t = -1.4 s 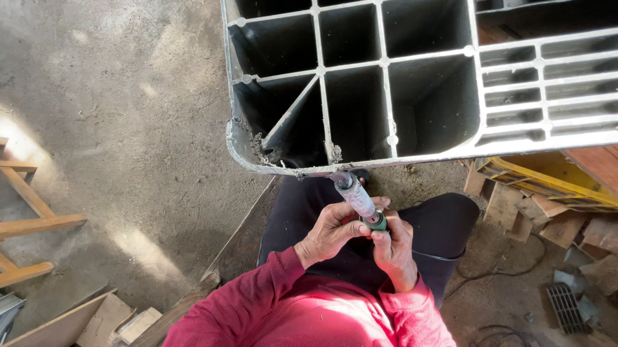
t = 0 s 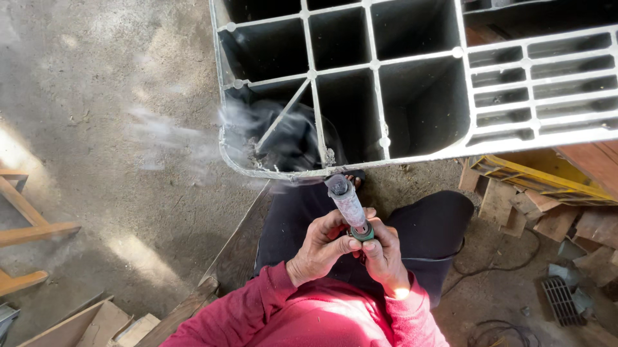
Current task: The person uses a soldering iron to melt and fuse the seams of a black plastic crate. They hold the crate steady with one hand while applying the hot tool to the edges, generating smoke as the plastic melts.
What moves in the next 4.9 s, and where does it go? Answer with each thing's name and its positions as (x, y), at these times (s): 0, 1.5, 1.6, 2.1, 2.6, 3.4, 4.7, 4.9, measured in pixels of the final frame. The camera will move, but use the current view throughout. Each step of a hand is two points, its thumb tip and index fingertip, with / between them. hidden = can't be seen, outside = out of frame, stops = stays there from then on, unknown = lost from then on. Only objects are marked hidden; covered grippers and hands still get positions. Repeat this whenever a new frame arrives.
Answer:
soldering iron with green handle: (354, 217) (356, 217) (357, 215) (366, 223) (368, 223) (396, 231) (394, 210) (408, 210)
left hand: (355, 244)/(367, 214) (355, 243)/(367, 217) (355, 244)/(367, 218) (357, 257)/(371, 241) (361, 261)/(371, 243) (393, 279)/(409, 258) (410, 252)/(426, 222) (420, 251)/(436, 224)
right hand: (369, 245)/(356, 235) (367, 245)/(356, 231) (368, 243)/(356, 230) (372, 255)/(364, 239) (372, 255)/(362, 239) (393, 276)/(419, 259) (415, 244)/(409, 224) (422, 238)/(419, 225)

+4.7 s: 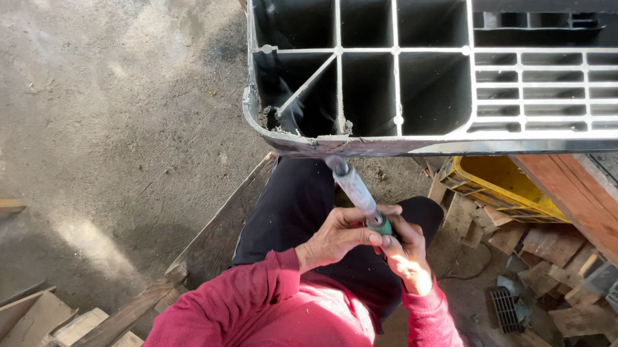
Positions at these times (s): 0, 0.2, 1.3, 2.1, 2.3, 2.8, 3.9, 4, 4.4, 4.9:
soldering iron with green handle: (366, 203) (378, 204) (395, 201) (388, 198) (394, 198) (395, 193) (370, 219) (372, 217) (355, 209) (359, 211)
left hand: (379, 239)/(394, 215) (387, 239)/(402, 217) (400, 238)/(410, 228) (398, 233)/(412, 218) (403, 232)/(418, 214) (403, 225)/(420, 203) (378, 252)/(387, 237) (372, 254)/(384, 239) (356, 248)/(370, 222) (353, 250)/(370, 223)
right hand: (381, 237)/(376, 220) (387, 232)/(384, 222) (412, 240)/(410, 214) (403, 231)/(414, 202) (410, 228)/(413, 203) (409, 221)/(415, 203) (378, 248)/(376, 229) (376, 247)/(375, 228) (358, 242)/(353, 224) (348, 246)/(355, 226)

